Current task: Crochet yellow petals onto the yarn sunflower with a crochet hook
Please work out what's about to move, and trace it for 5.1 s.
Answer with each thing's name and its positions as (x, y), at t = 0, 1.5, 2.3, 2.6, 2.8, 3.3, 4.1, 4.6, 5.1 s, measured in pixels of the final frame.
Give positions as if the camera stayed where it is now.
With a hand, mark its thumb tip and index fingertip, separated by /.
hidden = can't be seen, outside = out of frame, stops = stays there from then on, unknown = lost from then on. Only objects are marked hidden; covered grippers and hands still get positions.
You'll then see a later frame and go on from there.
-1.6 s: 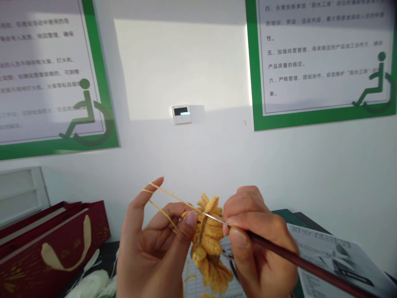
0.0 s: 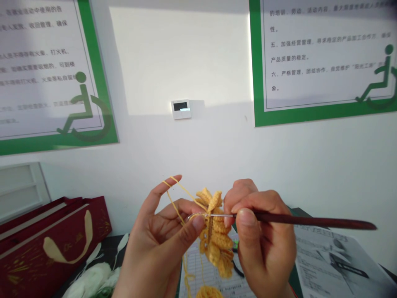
crochet hook with dark red handle: (288, 219) (303, 230) (302, 221) (306, 248) (305, 251) (254, 263) (249, 243) (230, 227) (234, 230)
yellow crocheted sunflower: (215, 233) (216, 241) (217, 246) (216, 245) (216, 244) (213, 240) (191, 236) (201, 245) (200, 229)
yellow yarn strand: (184, 189) (177, 194) (171, 194) (171, 197) (170, 198) (161, 196) (139, 194) (129, 228) (173, 183)
left hand: (209, 208)/(179, 178) (207, 210)/(179, 177) (209, 207)/(160, 164) (210, 217)/(161, 166) (208, 215)/(162, 166) (205, 210)/(150, 168) (176, 195)/(111, 162) (97, 217)/(123, 226) (191, 193)/(163, 154)
right hand: (237, 213)/(235, 221) (248, 215)/(240, 223) (252, 216)/(245, 226) (248, 229)/(241, 231) (246, 230)/(241, 233) (225, 229)/(226, 255) (207, 218)/(206, 232) (203, 225)/(208, 234) (208, 214)/(208, 227)

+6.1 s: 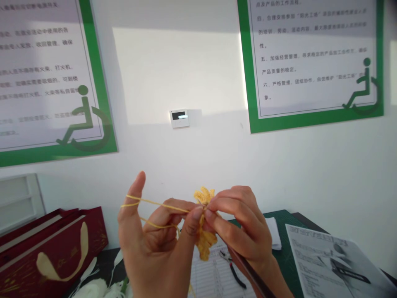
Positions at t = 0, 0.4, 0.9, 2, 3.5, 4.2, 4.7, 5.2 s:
crochet hook with dark red handle: (242, 261) (233, 264) (236, 253) (255, 245) (257, 263) (251, 213) (261, 227) (244, 207)
yellow crocheted sunflower: (205, 223) (205, 221) (209, 216) (209, 215) (200, 241) (196, 240) (202, 238) (198, 243)
yellow yarn strand: (158, 204) (157, 207) (173, 211) hidden (158, 200) (160, 199) (163, 198) (164, 200)
left hand: (203, 205)/(143, 173) (202, 213)/(135, 174) (205, 223)/(158, 181) unknown
right hand: (212, 214)/(206, 226) (210, 215)/(202, 222) (216, 209)/(209, 218) (218, 220)/(222, 232) (224, 238)/(217, 240) (228, 215)/(221, 216) (217, 228)/(213, 227) (221, 216)/(215, 215)

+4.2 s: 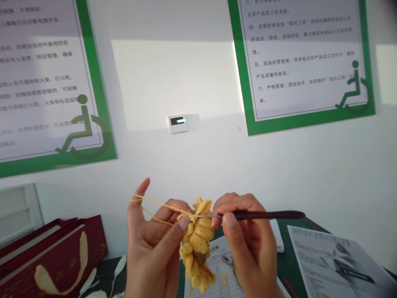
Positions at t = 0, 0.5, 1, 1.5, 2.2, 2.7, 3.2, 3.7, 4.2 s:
crochet hook with dark red handle: (249, 215) (260, 229) (243, 210) (241, 211) (254, 210) (262, 215) (272, 230) (257, 262) (254, 259)
yellow crocheted sunflower: (198, 244) (204, 242) (199, 247) (201, 250) (206, 252) (205, 252) (203, 252) (206, 247) (203, 238)
left hand: (192, 214)/(151, 180) (197, 217)/(154, 178) (195, 219)/(159, 187) (197, 218)/(153, 176) (199, 218)/(153, 177) (199, 218)/(154, 179) (198, 218)/(155, 178) (198, 215)/(153, 183) (199, 221)/(151, 182)
right hand: (227, 219)/(221, 219) (218, 232)/(214, 231) (221, 220)/(215, 219) (224, 211)/(222, 215) (235, 211)/(228, 217) (236, 216)/(230, 223) (225, 227)/(223, 232) (216, 235)/(215, 248) (219, 237)/(219, 246)

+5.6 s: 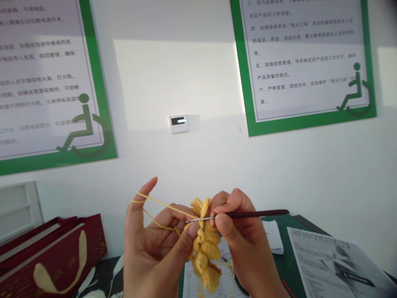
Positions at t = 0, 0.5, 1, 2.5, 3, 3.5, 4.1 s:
crochet hook with dark red handle: (241, 214) (260, 214) (268, 212) (253, 257) (238, 206) (252, 202) (255, 204)
yellow crocheted sunflower: (205, 243) (215, 241) (207, 249) (209, 235) (212, 236) (215, 243) (215, 246)
yellow yarn strand: (165, 205) (187, 202) (189, 203) (173, 198) (181, 204) (184, 204) (184, 207)
left hand: (200, 218)/(155, 178) (213, 222)/(185, 182) (207, 225)/(185, 182) (208, 219)/(162, 175) (210, 221)/(172, 176) (210, 222)/(177, 177) (209, 225)/(178, 179)
right hand: (217, 213)/(223, 221) (243, 214)/(239, 215) (248, 212)/(243, 216) (214, 223)/(217, 230) (228, 208)/(225, 213) (242, 202)/(236, 210) (241, 207)/(235, 216)

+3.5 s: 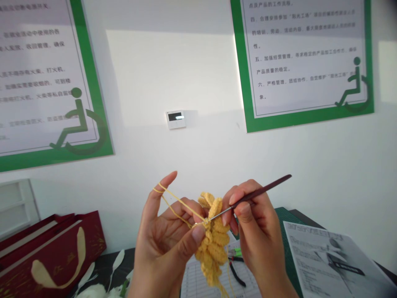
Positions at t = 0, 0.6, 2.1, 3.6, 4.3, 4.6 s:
crochet hook with dark red handle: (249, 197) (253, 200) (262, 208) (244, 211) (256, 230) (236, 204)
yellow crocheted sunflower: (212, 238) (211, 242) (206, 233) (212, 244) (212, 248) (225, 249)
yellow yarn strand: (180, 200) (180, 203) (174, 201) (188, 200) (179, 209) (174, 208)
left hand: (206, 218)/(173, 174) (205, 221)/(174, 175) (202, 212)/(167, 180) (213, 225)/(189, 175) (209, 218)/(172, 182) (206, 214)/(162, 177)
right hand: (239, 198)/(233, 205) (237, 202)/(232, 211) (232, 207)/(228, 211) (231, 214)/(231, 215) (230, 219)/(233, 224) (234, 199)/(229, 212)

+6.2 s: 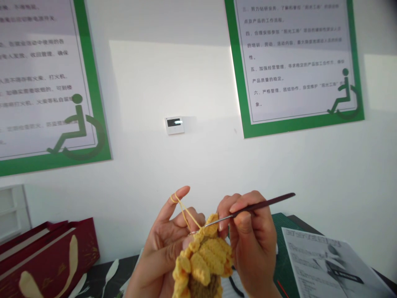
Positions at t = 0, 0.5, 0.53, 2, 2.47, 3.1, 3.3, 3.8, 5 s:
crochet hook with dark red handle: (247, 209) (239, 221) (244, 225) (230, 206) (241, 206) (271, 223) (277, 231) (260, 271) (233, 203)
yellow crocheted sunflower: (203, 261) (197, 260) (196, 260) (214, 255) (207, 260) (207, 257) (207, 256) (206, 256) (202, 255)
yellow yarn strand: (187, 210) (178, 209) (177, 209) (183, 207) (179, 211) (180, 211) (180, 211) (179, 212) (180, 209)
left hand: (197, 233)/(186, 189) (202, 232)/(180, 190) (202, 232)/(179, 190) (209, 219)/(178, 182) (205, 226)/(174, 187) (201, 221)/(175, 190) (203, 223)/(175, 190) (204, 226)/(173, 192) (199, 217)/(181, 197)
right hand: (242, 208)/(237, 216) (211, 225)/(216, 226) (210, 226)/(215, 226) (228, 212)/(225, 215) (237, 209)/(231, 214) (235, 228)/(231, 233) (234, 231)/(229, 237) (218, 245)/(217, 251) (223, 198)/(221, 218)

